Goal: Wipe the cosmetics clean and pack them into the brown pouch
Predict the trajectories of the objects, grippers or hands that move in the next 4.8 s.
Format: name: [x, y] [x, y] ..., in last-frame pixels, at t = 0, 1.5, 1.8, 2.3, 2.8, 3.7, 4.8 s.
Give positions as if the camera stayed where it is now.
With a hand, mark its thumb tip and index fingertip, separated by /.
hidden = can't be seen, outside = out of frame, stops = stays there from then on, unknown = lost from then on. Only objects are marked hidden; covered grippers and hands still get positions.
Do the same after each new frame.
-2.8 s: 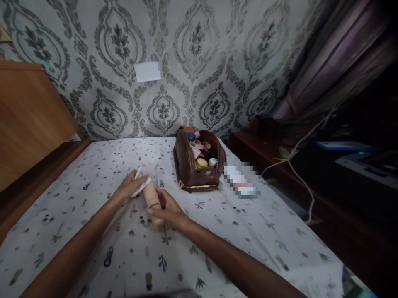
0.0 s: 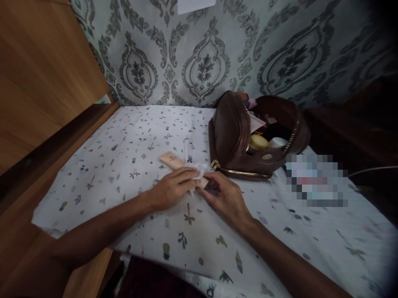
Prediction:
peach cosmetic tube: [180, 167] [193, 174] [190, 169] [180, 168] [192, 172] [196, 169] [192, 161]
white wipe: [199, 175] [178, 165] [167, 155] [200, 182] [168, 156] [173, 163] [146, 147]
left hand: [192, 187]/[202, 183] [175, 163]/[183, 162] [163, 152]/[170, 148] [197, 184]/[208, 180] [165, 156]/[172, 154] [171, 165]/[178, 155] [136, 137]/[143, 138]
right hand: [201, 186]/[200, 179] [200, 184]/[202, 179] [203, 181]/[202, 172] [206, 178]/[202, 176] [202, 182]/[204, 173] [210, 175]/[213, 174] [215, 173]/[214, 175]

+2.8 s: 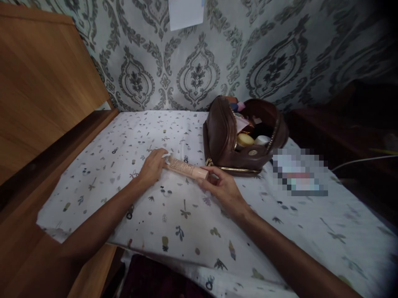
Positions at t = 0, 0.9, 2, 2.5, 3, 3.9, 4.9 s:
peach cosmetic tube: [188, 170] [192, 167] [186, 159] [188, 167] [190, 157] [209, 179] [186, 170]
white wipe: [166, 156] [170, 162] [145, 148] [169, 159] [191, 184] [189, 188] [175, 175]
left hand: [163, 157]/[169, 154] [169, 164]/[175, 155] [136, 139]/[142, 140] [170, 134]/[172, 142] [207, 158]/[202, 161] [211, 205]/[207, 188] [188, 141]/[184, 140]
right hand: [197, 177]/[199, 170] [203, 171]/[206, 171] [207, 168]/[207, 171] [196, 185]/[198, 178] [196, 183]/[199, 173] [222, 177]/[211, 178] [207, 193]/[187, 176]

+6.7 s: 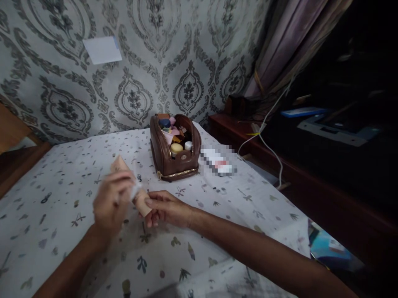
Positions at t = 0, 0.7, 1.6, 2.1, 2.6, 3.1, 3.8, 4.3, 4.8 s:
peach cosmetic tube: [134, 190] [131, 197] [129, 194] [126, 190] [133, 180] [132, 178] [126, 184] [117, 187] [151, 176]
white wipe: [135, 190] [106, 169] [105, 168] [100, 178] [122, 186] [130, 194] [106, 188] [143, 215] [133, 203]
left hand: [128, 185]/[131, 183] [113, 170]/[112, 156] [112, 167]/[110, 160] [94, 160]/[95, 172] [116, 169]/[128, 182] [125, 175]/[144, 184] [98, 165]/[116, 170] [152, 196]/[152, 212] [149, 191]/[153, 193]
right hand: [146, 201]/[141, 210] [144, 207]/[141, 214] [140, 207]/[138, 215] [137, 212]/[139, 200] [138, 207]/[144, 193] [144, 194]/[141, 193] [141, 196]/[140, 193] [148, 187]/[144, 189] [146, 198]/[142, 190]

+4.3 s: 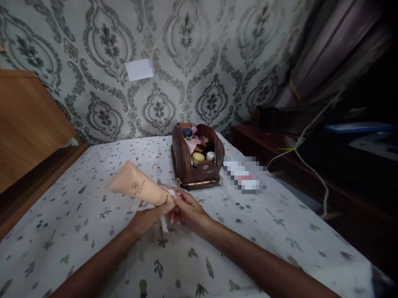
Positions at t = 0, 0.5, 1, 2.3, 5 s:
peach cosmetic tube: [143, 188] [174, 182] [170, 184] [160, 214] [148, 203]
white wipe: [165, 219] [156, 205] [155, 206] [141, 208] [131, 188]
left hand: [174, 201]/[173, 217] [172, 197]/[173, 199] [170, 197]/[170, 201] [151, 176]/[152, 176] [133, 168]/[133, 176]
right hand: [171, 192]/[165, 194] [169, 203]/[164, 195] [170, 202]/[164, 196] [161, 225]/[158, 224] unknown

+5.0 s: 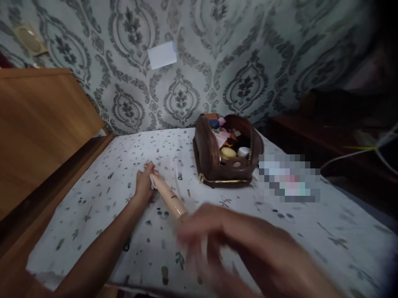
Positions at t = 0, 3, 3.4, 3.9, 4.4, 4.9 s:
peach cosmetic tube: [169, 196] [183, 172] [195, 164] [253, 131] [235, 127] [234, 132]
white wipe: [152, 180] [174, 199] [182, 194] [205, 178] [192, 191] [191, 198]
left hand: [155, 161]/[154, 168] [191, 195]/[186, 187] [193, 174]/[192, 176] [214, 162]/[211, 169] [201, 179]/[199, 191] [202, 186]/[201, 198]

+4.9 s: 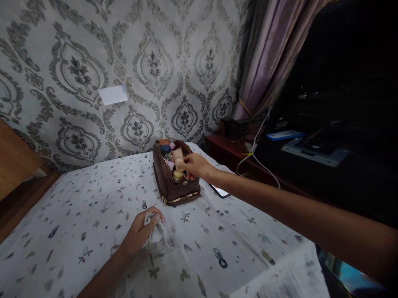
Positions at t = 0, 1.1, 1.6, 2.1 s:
white wipe: [154, 226] [154, 230] [153, 232] [153, 234]
left hand: [161, 211]/[163, 222] [162, 217]/[162, 226] stops
right hand: [175, 165]/[179, 169] [176, 159]/[179, 156] [170, 161]/[175, 156] [173, 162]/[174, 161]

